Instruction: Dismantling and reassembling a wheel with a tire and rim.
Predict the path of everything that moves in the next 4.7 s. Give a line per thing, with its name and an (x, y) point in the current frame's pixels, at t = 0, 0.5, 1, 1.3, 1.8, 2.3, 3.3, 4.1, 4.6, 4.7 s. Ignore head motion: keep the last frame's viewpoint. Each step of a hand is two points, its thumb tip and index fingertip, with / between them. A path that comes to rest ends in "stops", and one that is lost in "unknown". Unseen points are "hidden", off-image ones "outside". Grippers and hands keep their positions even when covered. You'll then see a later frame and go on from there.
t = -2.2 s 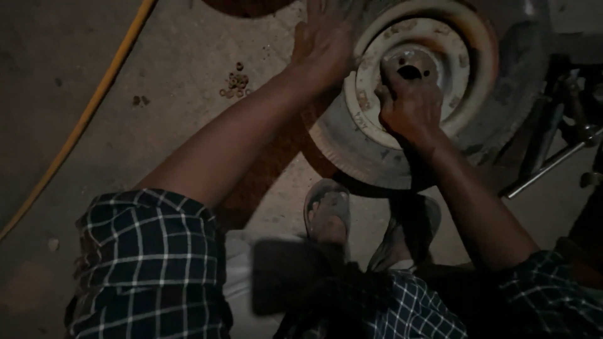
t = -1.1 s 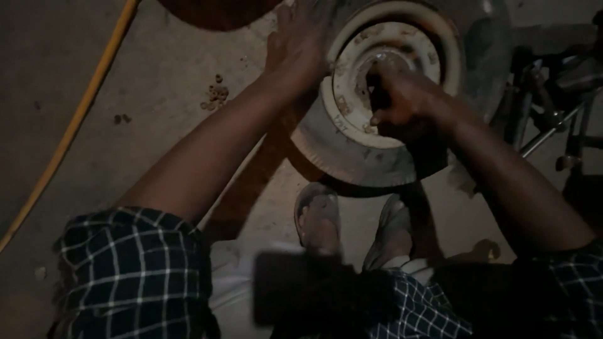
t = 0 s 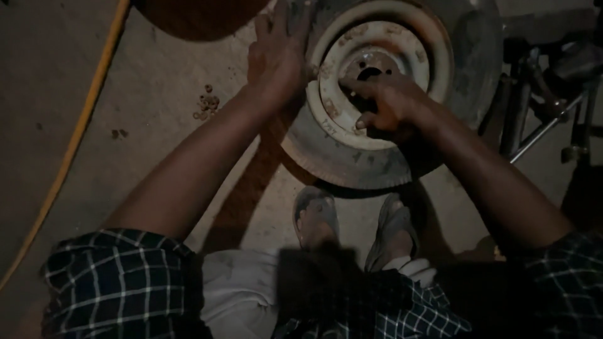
cream metal wheel center disc: (374, 76) (385, 40) (380, 68) (377, 82) (369, 82) (363, 82) (375, 76) (374, 78) (372, 84) (376, 87)
left hand: (311, 72)/(308, 3) (310, 70)/(304, 8) (310, 65)/(302, 16) (308, 66)/(304, 16) (312, 65)/(307, 25) (317, 66)/(307, 38) (327, 61)/(314, 20) (326, 71)/outside (328, 74)/outside (330, 76)/outside
right hand: (358, 128)/(341, 79) (395, 98)/(376, 55) unknown

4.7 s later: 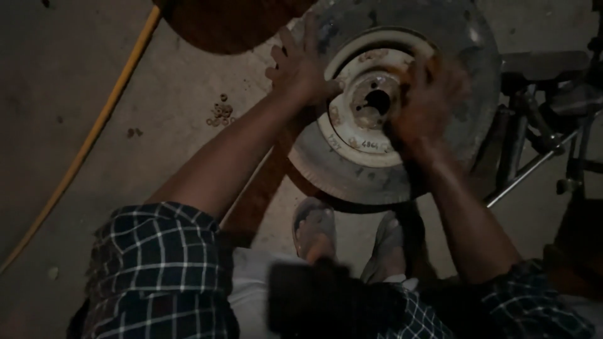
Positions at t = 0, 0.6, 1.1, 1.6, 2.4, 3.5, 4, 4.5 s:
left hand: (340, 90)/(306, 14) (357, 86)/(333, 3) (328, 87)/(338, 20) (367, 127)/(372, 121) (361, 126)/(361, 119) (368, 112)/(367, 95) (371, 126)/(376, 110) (346, 116)/(355, 107)
right hand: (393, 91)/(410, 56) (411, 85)/(456, 38) (408, 85)/(461, 36) (412, 109)/(455, 32) (407, 105)/(410, 69) (475, 89)/(468, 73) (420, 77)/(409, 38) (443, 78)/(447, 42)

